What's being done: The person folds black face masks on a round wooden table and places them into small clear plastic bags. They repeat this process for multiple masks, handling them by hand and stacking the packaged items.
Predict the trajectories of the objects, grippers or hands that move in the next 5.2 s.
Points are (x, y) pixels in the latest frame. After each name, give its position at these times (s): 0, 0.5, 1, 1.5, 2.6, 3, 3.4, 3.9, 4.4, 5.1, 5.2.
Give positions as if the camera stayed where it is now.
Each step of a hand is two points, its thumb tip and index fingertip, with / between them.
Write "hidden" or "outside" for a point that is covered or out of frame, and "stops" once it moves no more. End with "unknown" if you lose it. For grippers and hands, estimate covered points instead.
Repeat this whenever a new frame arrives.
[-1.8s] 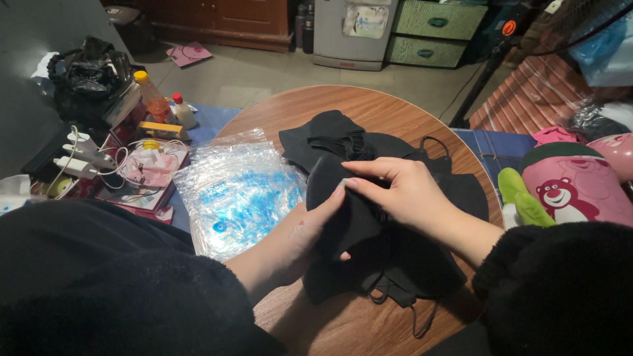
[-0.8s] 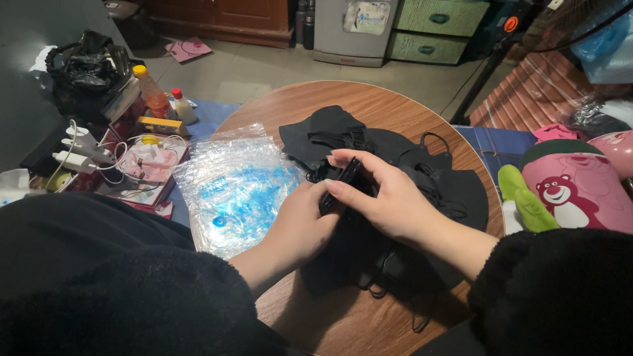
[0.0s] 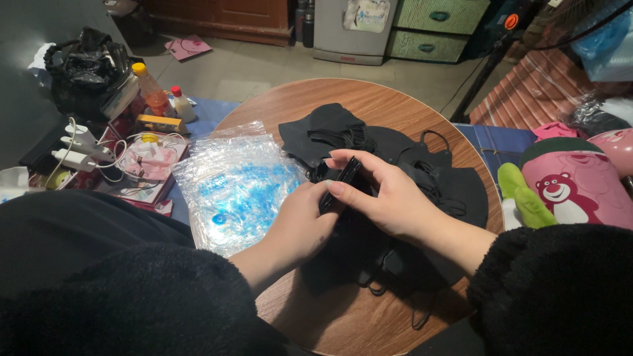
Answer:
stack of black face masks: (342, 188) (342, 189) (342, 189) (308, 170) (301, 173) (314, 179) (338, 191) (341, 196) (337, 193) (334, 189) (323, 183)
black face mask: hidden hidden hidden (372, 196) (378, 157) (368, 137) (342, 191) (342, 196) hidden hidden hidden
left hand: (334, 211)/(338, 196) (335, 210)/(338, 196) (335, 211)/(336, 193) (312, 159)/(318, 186) (300, 152)/(306, 180) (318, 153)/(328, 181) (353, 159)/(356, 185) (358, 170)/(355, 195) (350, 186)/(347, 203) (349, 173)/(339, 209) (342, 160)/(333, 199)
right hand: (327, 187)/(331, 153) (328, 188)/(331, 154) (328, 189)/(331, 155) (366, 202)/(374, 165) (393, 137)/(392, 131) (390, 124)/(390, 111) (351, 162)/(349, 144) (350, 167)/(345, 154) (341, 179)/(332, 142) (344, 187)/(341, 149) (351, 191)/(349, 165)

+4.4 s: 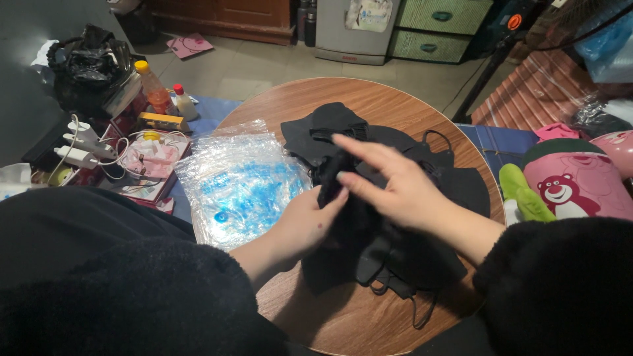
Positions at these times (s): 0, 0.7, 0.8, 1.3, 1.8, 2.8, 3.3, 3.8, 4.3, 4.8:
stack of black face masks: (341, 193) (337, 189) (327, 184) (306, 180) (305, 177) (343, 197) (344, 198) (344, 197) (337, 196) (312, 181)
black face mask: hidden hidden hidden (375, 195) (388, 149) (346, 198) (347, 199) hidden hidden hidden
left hand: (354, 187)/(350, 203) (353, 174)/(342, 209) (346, 160)/(336, 199) (312, 148)/(310, 188) (300, 151)/(303, 185) (366, 164)/(357, 190) (372, 174)/(360, 195) (365, 184)/(359, 203) (349, 191)/(342, 216) (302, 148)/(310, 190)
right hand: (345, 179)/(337, 142) (348, 187)/(345, 149) (354, 191)/(353, 165) (373, 205)/(381, 164) (409, 129)/(410, 127) (355, 164)/(345, 152) (356, 167)/(345, 157) (349, 172)/(343, 148) (337, 181)/(319, 164) (362, 195)/(358, 166)

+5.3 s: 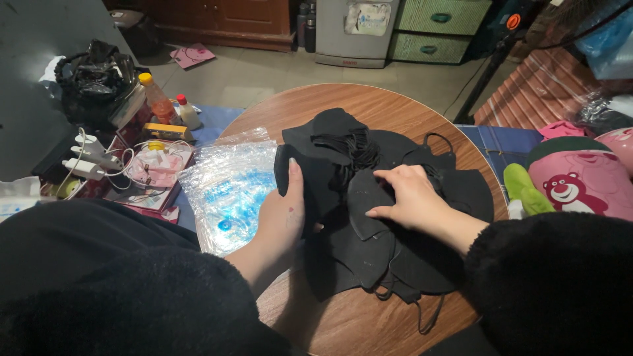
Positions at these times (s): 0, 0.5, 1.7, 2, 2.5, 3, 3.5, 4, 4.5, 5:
stack of black face masks: (307, 186) (310, 187) (342, 204) (343, 204) (338, 204) (342, 201) (341, 198) (361, 179) (364, 184) (357, 182)
black face mask: (374, 203) (374, 198) (343, 205) (344, 206) hidden hidden hidden hidden hidden hidden
small clear plastic bag: (240, 203) (240, 203) (240, 203) (240, 203) (240, 203) (240, 203) (240, 203) (240, 203) (261, 209) (297, 168)
left hand: (298, 154)/(309, 197) (299, 154)/(309, 196) (363, 168)/(361, 193) (365, 171)/(359, 199) (363, 204)/(356, 221) (358, 184)/(352, 219) (335, 160)/(329, 201) (260, 171)/(236, 188) (260, 183)/(240, 194) (300, 152)/(308, 157)
right hand: (371, 215)/(377, 175) (374, 211)/(384, 181) (348, 173)/(343, 155) (348, 175)/(343, 157) (334, 193)/(321, 173) (340, 204)/(337, 155) (356, 207)/(354, 173) (368, 169)/(368, 172) (372, 173)/(371, 177) (373, 156)/(352, 168)

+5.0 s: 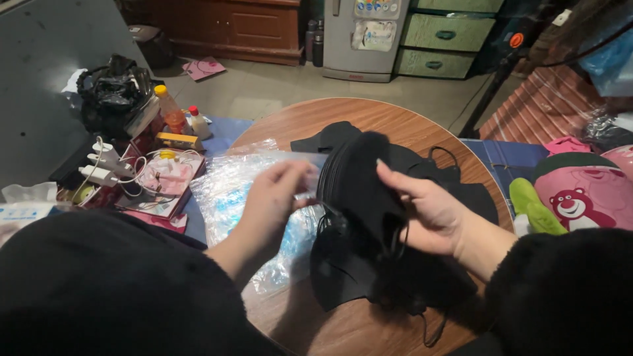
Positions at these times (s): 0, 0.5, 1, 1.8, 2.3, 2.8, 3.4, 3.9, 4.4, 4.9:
stack of black face masks: (362, 193) (354, 212) (355, 222) (357, 206) (355, 210) (364, 206) (359, 198) (354, 190) (362, 205) (349, 216)
small clear plastic bag: (312, 178) (315, 176) (338, 166) (322, 148) (360, 183) (357, 166) (347, 174) (360, 184) (366, 209) (360, 228)
left hand: (307, 163)/(315, 168) (301, 162)/(308, 174) (278, 155)/(284, 166) (299, 145)/(315, 152) (329, 179)/(341, 182) (336, 184)/(349, 153) (361, 214)/(373, 181) (391, 247)/(411, 220) (382, 230)/(393, 211) (336, 193)/(327, 216)
right hand: (378, 168)/(358, 179) (361, 191)/(357, 201) (356, 201)/(354, 202) (373, 197)/(356, 183) (363, 209)/(347, 186) (365, 177)/(360, 175) (364, 177)/(365, 182) (368, 199)/(366, 195) (370, 211)/(375, 198) (354, 225)/(358, 217)

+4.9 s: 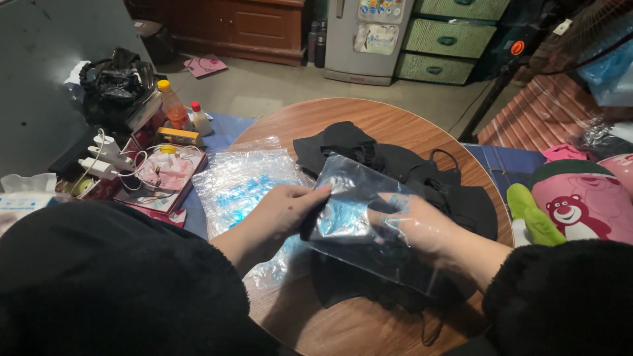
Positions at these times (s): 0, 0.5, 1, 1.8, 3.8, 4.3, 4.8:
stack of black face masks: (351, 213) (351, 186) (375, 192) (370, 213) hidden hidden hidden
small clear plastic bag: (368, 220) (351, 184) (374, 187) (367, 208) hidden hidden hidden
left hand: (340, 189)/(329, 212) (328, 159)/(327, 179) (376, 214)/(370, 217) (361, 206)/(361, 218) (354, 236)/(358, 255) (358, 231)/(352, 244) (350, 221)/(349, 232)
right hand: (356, 222)/(360, 214) (405, 157)/(390, 174) (390, 165)/(382, 168) (413, 160)/(405, 173) unknown

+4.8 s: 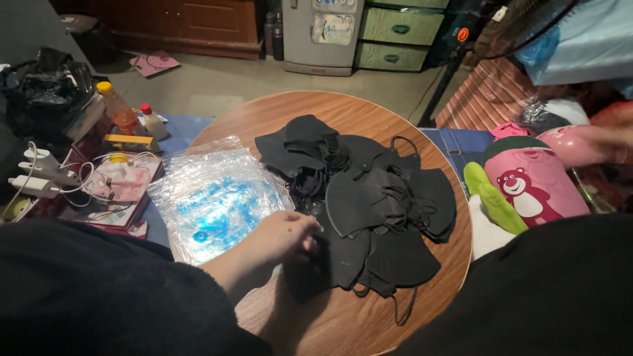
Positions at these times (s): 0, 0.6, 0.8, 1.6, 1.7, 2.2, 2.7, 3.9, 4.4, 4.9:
black face mask: (354, 204) (354, 204) (350, 203) (302, 209) (297, 205) (284, 197) (268, 194) (285, 199) (298, 203) hidden
black face mask: (291, 146) (291, 146) (291, 146) (291, 146) (291, 146) (323, 112) (367, 111) (347, 189) (319, 194) (315, 206)
left hand: (317, 218)/(317, 229) (292, 204)/(296, 208) (296, 203)/(300, 209) (306, 185)/(312, 210) (297, 184)/(303, 209) (276, 177)/(283, 193) (252, 172)/(275, 182) (286, 169)/(301, 194) (318, 170)/(333, 192) (330, 184)/(337, 199)
right hand: (551, 122)/(562, 116) (354, 223)/(361, 179) (356, 221)/(360, 176) (311, 183)/(310, 177) (310, 173)/(313, 162) (332, 125)/(331, 112) (402, 134)/(382, 126) (354, 180)/(364, 172) (328, 178)/(325, 149) (328, 183)/(321, 165)

